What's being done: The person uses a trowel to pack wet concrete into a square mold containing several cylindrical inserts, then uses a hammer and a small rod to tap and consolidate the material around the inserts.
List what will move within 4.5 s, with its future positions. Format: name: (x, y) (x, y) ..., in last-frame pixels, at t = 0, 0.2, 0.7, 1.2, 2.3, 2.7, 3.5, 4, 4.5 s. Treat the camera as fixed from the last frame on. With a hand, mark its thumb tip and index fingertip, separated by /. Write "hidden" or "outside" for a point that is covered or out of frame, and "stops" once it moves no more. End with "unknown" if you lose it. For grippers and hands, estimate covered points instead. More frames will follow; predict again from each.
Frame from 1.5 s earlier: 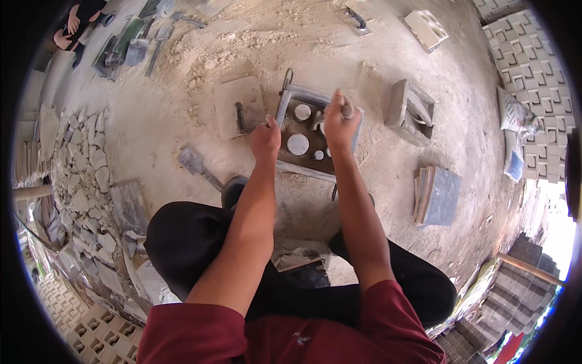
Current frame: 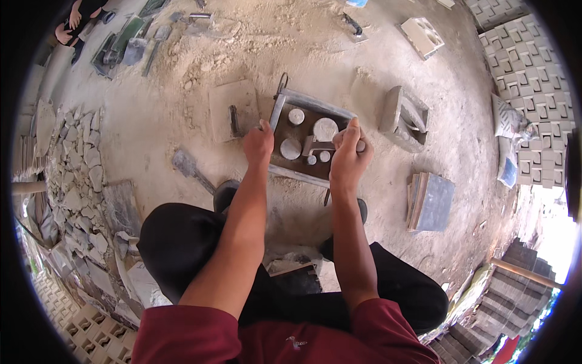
metal tamping tool with handle: (326, 146) (322, 148) (316, 157) (321, 148) (338, 144) (344, 151) (334, 143) (340, 147) (354, 148)
right hand: (349, 123)/(336, 142) (343, 123)/(333, 143) (338, 136)/(328, 157) (343, 121)/(332, 140) (375, 121)/(364, 148) (372, 133)/(365, 155) (355, 108)/(356, 136) (363, 122)/(357, 146) (386, 129)/(378, 152)

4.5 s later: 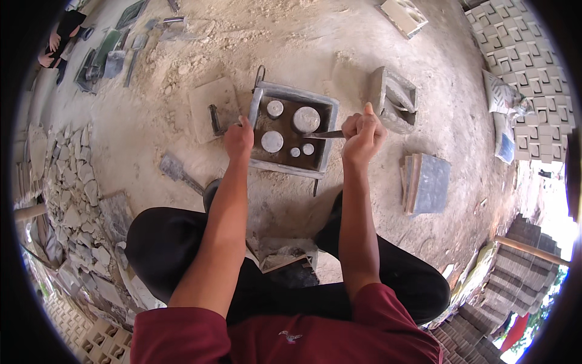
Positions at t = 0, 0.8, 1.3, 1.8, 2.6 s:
metal tamping tool with handle: (332, 135) (329, 133) (308, 127) (310, 136) (318, 162)
right hand: (364, 110)/(358, 136) (346, 101)/(341, 125) (318, 87)/(315, 112) (325, 103)/(316, 125) (337, 158)/(334, 174)

